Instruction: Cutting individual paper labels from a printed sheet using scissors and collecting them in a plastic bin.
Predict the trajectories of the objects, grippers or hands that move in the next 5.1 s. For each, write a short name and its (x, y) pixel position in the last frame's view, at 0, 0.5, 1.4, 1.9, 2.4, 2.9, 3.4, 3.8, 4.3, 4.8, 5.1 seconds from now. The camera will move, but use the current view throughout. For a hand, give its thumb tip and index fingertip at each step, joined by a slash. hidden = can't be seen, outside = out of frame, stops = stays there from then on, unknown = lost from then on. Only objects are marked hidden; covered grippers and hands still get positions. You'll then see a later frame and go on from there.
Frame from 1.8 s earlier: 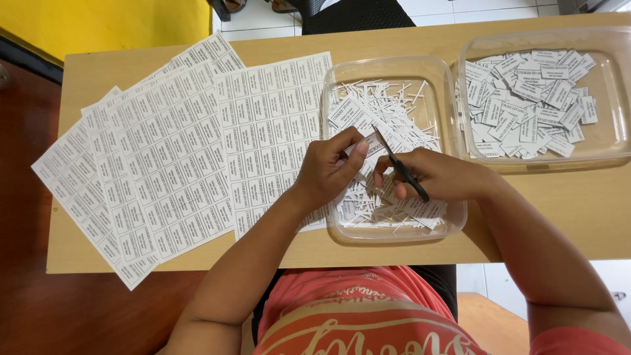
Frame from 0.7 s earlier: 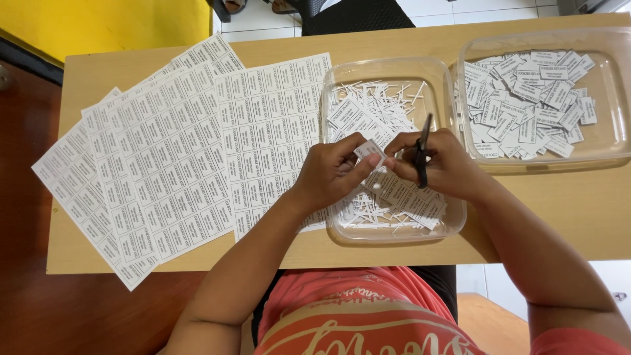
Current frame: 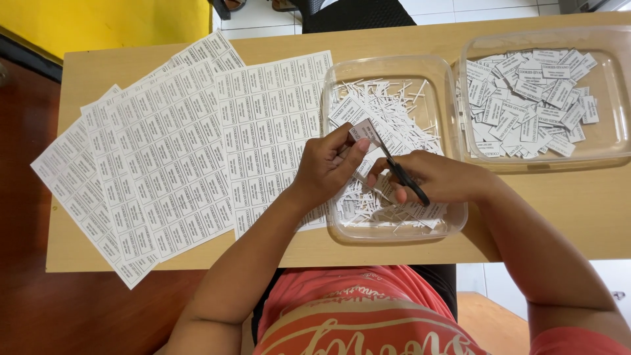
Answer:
black-handled scissors: (396, 169) (397, 167) (397, 164) (397, 163) (399, 160) (502, 105) (441, 121) (377, 167) (425, 154) (408, 185) (393, 169)
small printed paper label: (364, 133) (363, 133) (368, 137) (372, 141) (374, 142) (457, 88) hidden hidden hidden hidden hidden
small printed paper label: hidden hidden hidden hidden hidden hidden (370, 144) (373, 138) (376, 130) (360, 136) (356, 129)
left hand: (363, 142)/(363, 156) (363, 143)/(364, 153) (366, 145)/(368, 154) (369, 148)/(367, 161) (371, 151)/(365, 165) (372, 149)/(362, 165) (356, 140)/(348, 157) (344, 130)/(342, 153) (350, 133)/(341, 158) (355, 139)/(346, 164) (348, 133)/(340, 159)
right hand: (387, 200)/(381, 191) (393, 198)/(366, 177) (389, 195)/(369, 179) (388, 195)/(373, 180) (387, 192)/(377, 180) (449, 102)/(455, 100) (394, 126)/(409, 96) (399, 171)/(382, 155) (398, 133)/(417, 152) (375, 168)/(387, 165) (387, 206)/(368, 171)

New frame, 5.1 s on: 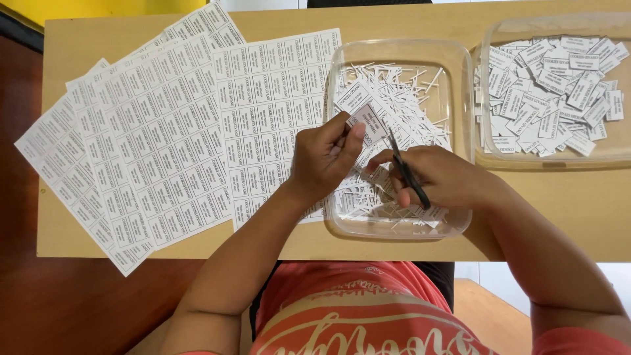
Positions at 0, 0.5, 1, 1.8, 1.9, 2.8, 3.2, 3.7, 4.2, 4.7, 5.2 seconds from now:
small printed paper label: (367, 123) (369, 127) (372, 130) (373, 131) (373, 131) (372, 129) (373, 121) (372, 126) (376, 128) (380, 132) (384, 137)
left hand: (357, 126)/(347, 154) (363, 130)/(347, 150) (366, 134)/(353, 148) (367, 134)/(353, 150) (368, 136)/(354, 149) (365, 135)/(358, 146) (372, 138)/(362, 126) (370, 134)/(360, 159) (372, 136)/(362, 160) (380, 141)/(362, 166) (385, 147)/(366, 171)
right hand: (395, 207)/(374, 165) (398, 210)/(369, 173) (399, 206)/(372, 171) (400, 208)/(370, 173) (400, 205)/(371, 171) (396, 201)/(370, 171) (395, 197)/(372, 170) (394, 196)/(371, 170) (394, 195)/(372, 170) (394, 195)/(372, 171) (396, 190)/(388, 179)

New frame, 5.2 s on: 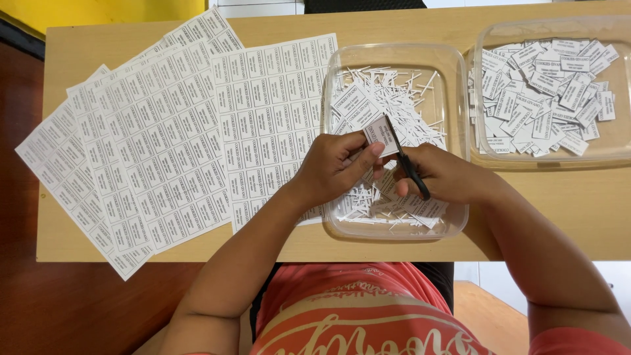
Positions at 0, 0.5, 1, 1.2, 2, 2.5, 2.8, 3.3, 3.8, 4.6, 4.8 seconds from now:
black-handled scissors: (404, 160) (404, 159) (436, 146) (423, 147) (401, 167) (401, 166) (401, 165) (412, 154) (436, 144) (399, 165) (399, 165)
small printed paper label: (381, 137) (381, 140) (379, 160) (375, 146) (365, 144) (364, 144) (365, 144) (370, 152) (377, 150) (365, 129) (366, 130)
left hand: (382, 147)/(364, 171) (379, 148)/(365, 169) (377, 160)/(382, 160) (374, 143)/(372, 159) (367, 138)/(360, 153) (366, 137)/(362, 154) (367, 139)/(363, 156) (376, 146)/(366, 162) (385, 157)/(367, 162) (370, 138)/(363, 152) (371, 137)/(364, 153)
right hand: (394, 189)/(386, 179) (389, 188)/(390, 181) (391, 159)/(392, 156) (394, 171)/(391, 154) (398, 203)/(370, 178) (393, 201)/(371, 180) (391, 200)/(372, 180) (396, 185)/(380, 159) (394, 157)/(394, 154) (390, 207)/(372, 176) (393, 210)/(369, 177)

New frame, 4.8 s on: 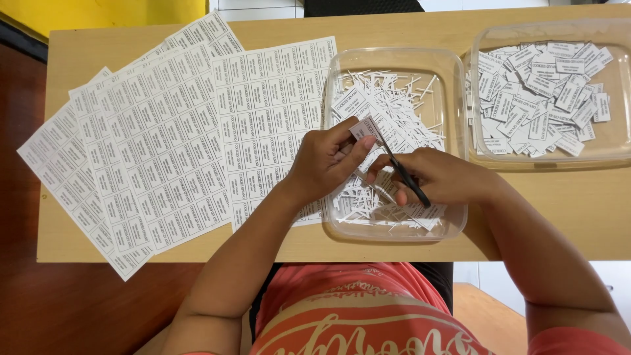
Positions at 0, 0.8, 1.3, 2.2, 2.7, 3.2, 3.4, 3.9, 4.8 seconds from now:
black-handled scissors: (397, 166) (398, 163) (399, 164) (411, 153) (419, 149) (400, 167) (400, 167) (400, 165) (400, 162)
small printed paper label: (364, 130) (362, 129) (371, 137) (375, 150) (368, 144) (364, 138) stops
left hand: (369, 138)/(362, 154) (368, 138)/(359, 155) (376, 144)/(364, 161) (379, 153)/(368, 167) (368, 143)/(372, 151) (363, 136)/(363, 149) stops
right hand: (391, 209)/(368, 178) (387, 198)/(371, 176) (392, 201)/(374, 177) (397, 181)/(380, 155) (388, 165)/(385, 153) (394, 204)/(370, 176) (392, 205)/(369, 178) (393, 200)/(369, 175) (385, 195)/(378, 183)

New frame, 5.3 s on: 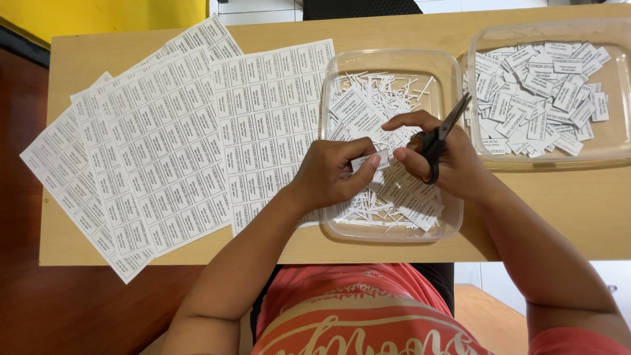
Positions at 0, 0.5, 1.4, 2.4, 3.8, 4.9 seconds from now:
black-handled scissors: (438, 138) (436, 148) (538, 110) (366, 134) (410, 159) (413, 158)
small printed paper label: (370, 162) (371, 163) (462, 79) hidden hidden hidden
left hand: (376, 156)/(369, 168) (375, 157)/(369, 170) (372, 148)/(363, 156) (329, 115)/(330, 137) (353, 130)/(349, 150) (364, 136)/(359, 152)
right hand: (395, 155)/(387, 131) (390, 155)/(389, 152) (484, 86)/(489, 95) (370, 153)/(370, 131) (402, 189)/(378, 158) (412, 190)/(377, 162)

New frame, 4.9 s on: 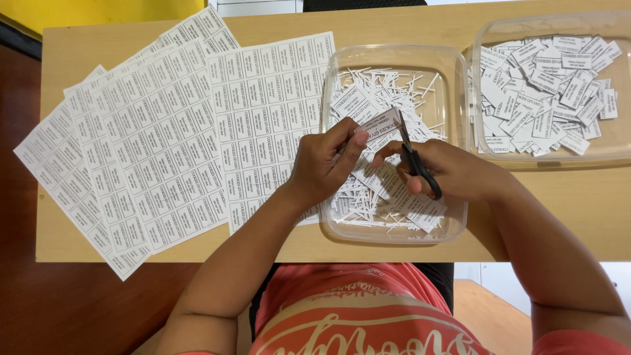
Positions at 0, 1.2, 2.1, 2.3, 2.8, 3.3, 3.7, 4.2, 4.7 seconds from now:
black-handled scissors: (413, 158) (413, 155) (433, 144) (446, 140) (410, 158) (407, 163) (413, 157) (437, 148) (399, 168)
small printed paper label: (378, 125) (380, 126) (378, 152) (383, 137) (371, 115) (381, 140) (380, 140) (379, 150) (364, 128)
left hand: (362, 135)/(357, 151) (362, 135)/(360, 152) (370, 145)/(365, 153) (377, 149)/(367, 149) (358, 132)/(359, 146) (377, 152)/(364, 160) (373, 151)/(367, 156) (380, 155)/(375, 165) (368, 138)/(362, 156)
right hand: (412, 191)/(376, 161) (402, 185)/(380, 162) (394, 153)/(394, 149) (396, 152)/(397, 148) (394, 192)/(379, 159) (388, 196)/(401, 179) (389, 185)/(381, 149) (392, 167)/(391, 152) (392, 213)/(372, 178)

